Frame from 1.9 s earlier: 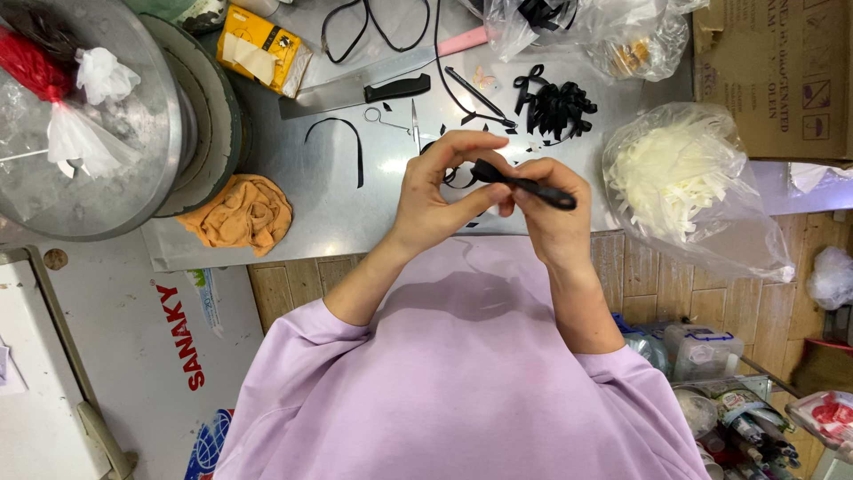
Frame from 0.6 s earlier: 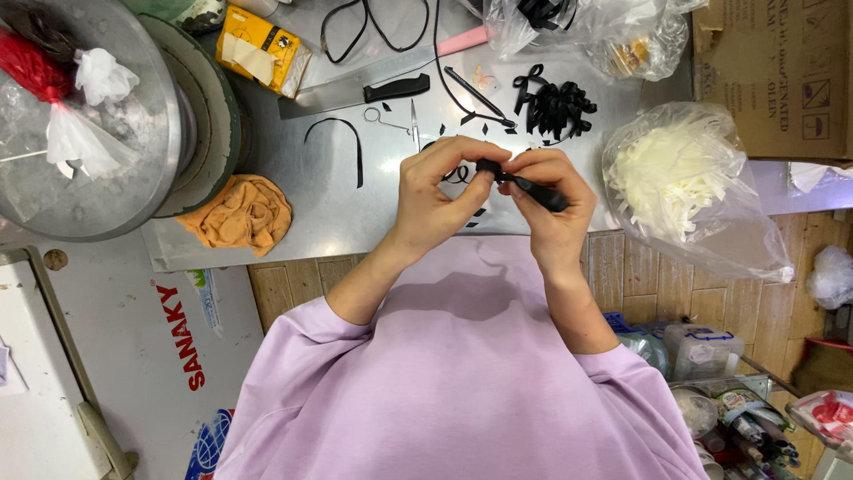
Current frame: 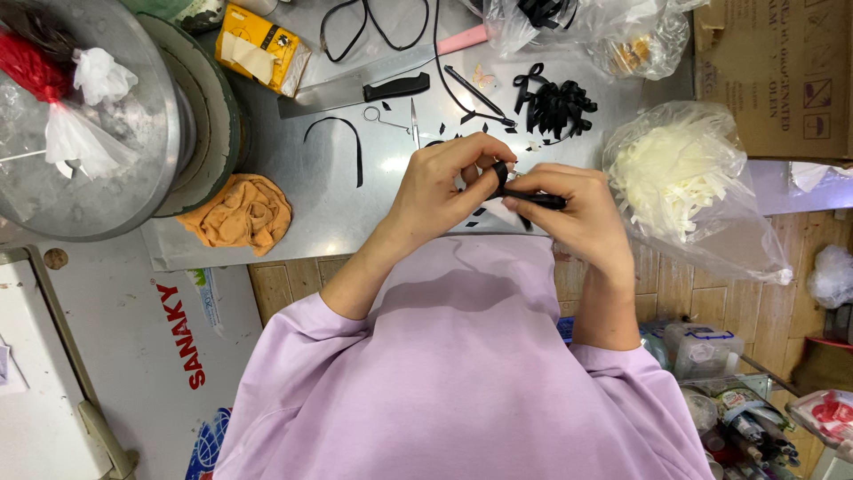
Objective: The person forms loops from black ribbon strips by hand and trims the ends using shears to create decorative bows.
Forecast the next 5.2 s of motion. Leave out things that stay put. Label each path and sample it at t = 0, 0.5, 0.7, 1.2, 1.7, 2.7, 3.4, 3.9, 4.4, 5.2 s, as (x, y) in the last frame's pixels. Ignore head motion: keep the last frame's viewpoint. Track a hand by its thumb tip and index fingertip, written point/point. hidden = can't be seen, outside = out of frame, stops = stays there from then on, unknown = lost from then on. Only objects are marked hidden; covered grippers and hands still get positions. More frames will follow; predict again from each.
black ribbon bow: (513, 192) (503, 190) (497, 173) (492, 175) (506, 192) (527, 177) (549, 188) (526, 181) (517, 178) (500, 176)
left hand: (493, 168)/(505, 157) (493, 162)/(494, 162) (480, 156)/(485, 146) (487, 158)/(490, 151) (499, 172)/(501, 163) (507, 201)/(492, 152) (502, 201)/(492, 155) (477, 192)/(476, 164) (491, 169)/(497, 156) (482, 168)/(486, 155)
right hand: (511, 204)/(511, 191) (509, 187)/(507, 182) (529, 197)/(531, 160) (520, 198)/(515, 193) (511, 197)/(512, 187) (570, 141)/(593, 159) (585, 156)/(642, 164) (551, 167)/(584, 175) (527, 165)/(556, 175) (512, 169)/(556, 191)

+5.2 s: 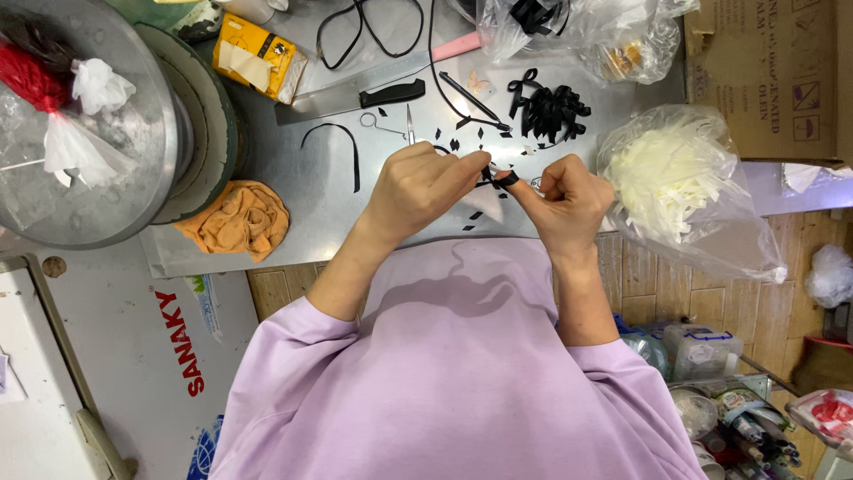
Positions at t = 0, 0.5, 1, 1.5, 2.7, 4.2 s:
left hand: (477, 170)/(481, 157) (481, 176)/(480, 161) (480, 169)/(464, 180) (478, 168)/(469, 148) (484, 170)/(483, 165) (489, 189)/(481, 147)
right hand: (507, 171)/(551, 192) (518, 163)/(534, 186) (513, 163)/(531, 174) (510, 154)/(534, 165) (505, 159)/(526, 165) (499, 198)/(509, 188)

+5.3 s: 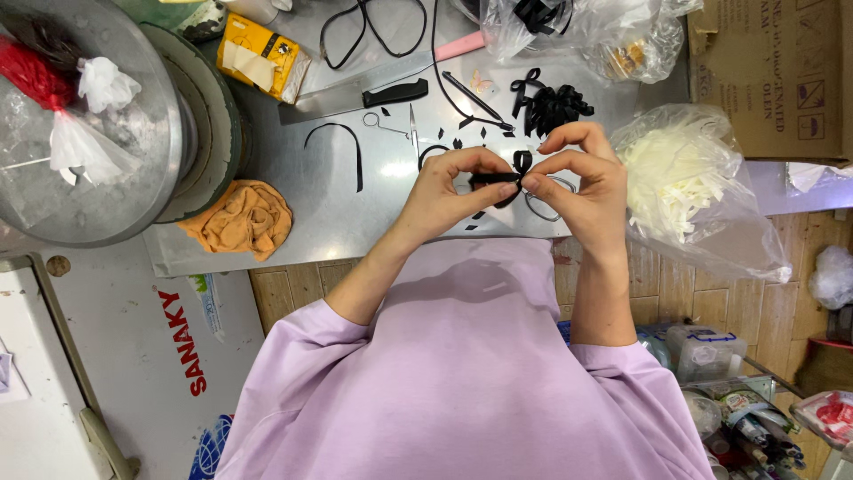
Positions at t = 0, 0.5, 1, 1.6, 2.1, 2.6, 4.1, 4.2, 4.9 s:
black ribbon bow: (514, 175) (514, 177) (534, 179) (513, 154) (486, 121) (472, 111) (459, 138) (470, 140) (548, 118)
silver shears: (530, 189) (530, 189) (530, 189) (530, 189) (519, 185) (509, 218) (517, 194) (517, 193) (512, 187)
left hand: (511, 193)/(507, 183) (496, 182)/(510, 181) (506, 215)/(513, 184) (500, 200)/(475, 182) (480, 184)/(488, 152) (471, 180)/(476, 132) (456, 159)/(449, 150) (466, 165)/(458, 157) (436, 150)/(431, 145)
right hand: (522, 186)/(534, 173) (518, 189)/(531, 176) (538, 188)/(552, 173) (532, 190)/(535, 172) (536, 218)/(539, 175) (515, 253)/(495, 212) (529, 214)/(532, 186) (528, 210)/(531, 182) (560, 124)/(564, 119)

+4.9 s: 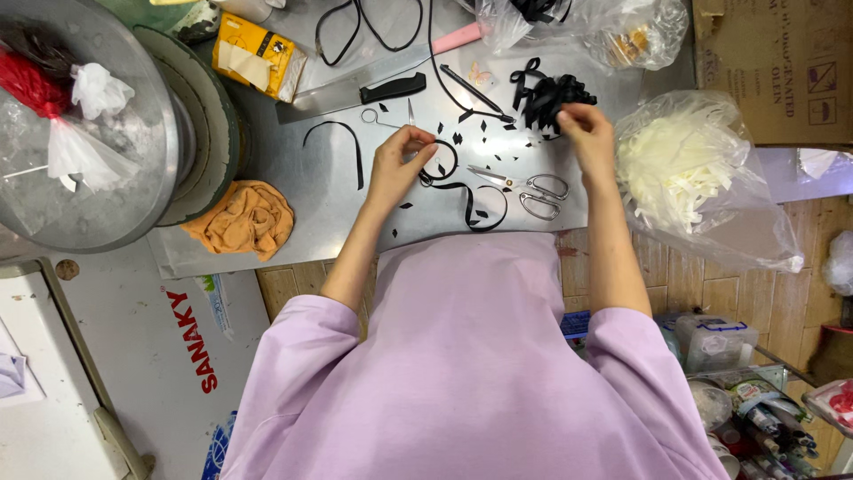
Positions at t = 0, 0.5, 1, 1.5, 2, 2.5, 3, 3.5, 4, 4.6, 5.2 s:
pile of black ribbon bows: (554, 96) (548, 81) (543, 68) outside outside outside outside hidden hidden hidden hidden
small bunch of black ribbon bows: hidden hidden hidden (579, 76) (579, 76) (540, 90) hidden hidden hidden hidden hidden
clear plastic bag of black bows: (536, 16) (536, 16) (536, 16) (536, 16) (536, 16) (536, 16) outside outside (614, 1) (615, 86) (615, 86)
clear plastic bag of cream ribbons: (678, 168) (678, 168) (678, 168) (678, 168) (678, 168) (678, 168) (678, 168) (678, 168) (678, 168) (673, 127) (674, 199)
left hand: (436, 147)/(431, 142) (437, 160)/(430, 150) (476, 112)/(467, 89) outside outside (420, 109)/(414, 92) outside outside outside (708, 96)/(710, 75) (761, 175)/(819, 149)
right hand: (562, 118)/(566, 113) (522, 102)/(578, 55) (527, 87)/(537, 66) outside outside (538, 90)/(540, 75) outside outside (760, 65)/(786, 6) (789, 165)/(798, 163) (831, 256)/(831, 248)

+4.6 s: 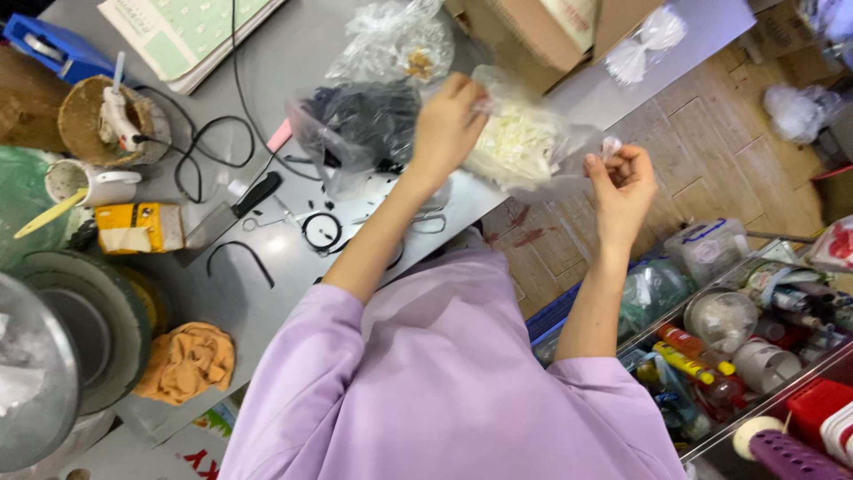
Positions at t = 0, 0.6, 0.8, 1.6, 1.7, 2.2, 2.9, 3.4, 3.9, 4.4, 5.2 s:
long black ribbon strip: (333, 243) (333, 243) (333, 243) (333, 243) (333, 243) (333, 243) (333, 243) (333, 243) (346, 218) (367, 257) (288, 210)
clear plastic bag of black bows: (360, 129) (360, 129) (360, 129) (436, 96) (424, 95) (389, 81) (334, 9) (354, 31) (354, 71) stops
clear plastic bag of cream ribbons: (520, 141) (541, 207) (541, 181) (553, 143) stops
left hand: (491, 113)/(482, 95) (522, 176)/(556, 143) (520, 191)/(520, 163) (387, 106)/(373, 111) (368, 113)/(352, 117) (337, 125)/(332, 129) (254, 53)/(227, 32) (297, 201)/(292, 192) (342, 235)/(337, 214) (360, 271)/(358, 259) (240, 194)/(242, 200)
right hand: (591, 157)/(602, 154) (616, 238)/(624, 229) (619, 230)/(645, 237) (462, 119)/(452, 82) (452, 102)/(443, 67) (401, 118)/(384, 76) (364, 25)/outside (365, 19)/outside (356, 229)/(376, 217) (374, 275)/(376, 260) (363, 213)/(369, 214)

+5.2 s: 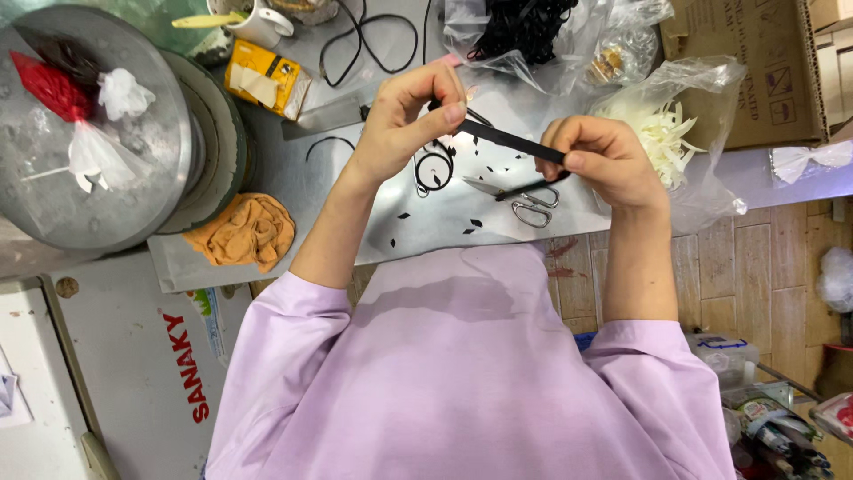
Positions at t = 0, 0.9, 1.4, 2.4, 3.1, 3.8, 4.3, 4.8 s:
long black ribbon strip: (507, 139) (503, 149) (495, 165) (512, 170) (503, 171) (498, 179) (509, 169) (494, 165)
left hand: (461, 113)/(449, 121) (474, 136)/(487, 127) (438, 157)/(436, 149) (487, 168)/(507, 146) (484, 173)/(499, 149) (482, 153)/(479, 121) (490, 157)/(487, 134) (468, 127)/(468, 134)
right hand: (569, 159)/(562, 163) (521, 138)/(520, 129) (542, 148)/(543, 149) (505, 150)/(502, 148) (505, 160)/(497, 154) (514, 156)/(503, 153) (509, 145)/(523, 138) (499, 151)/(516, 148)

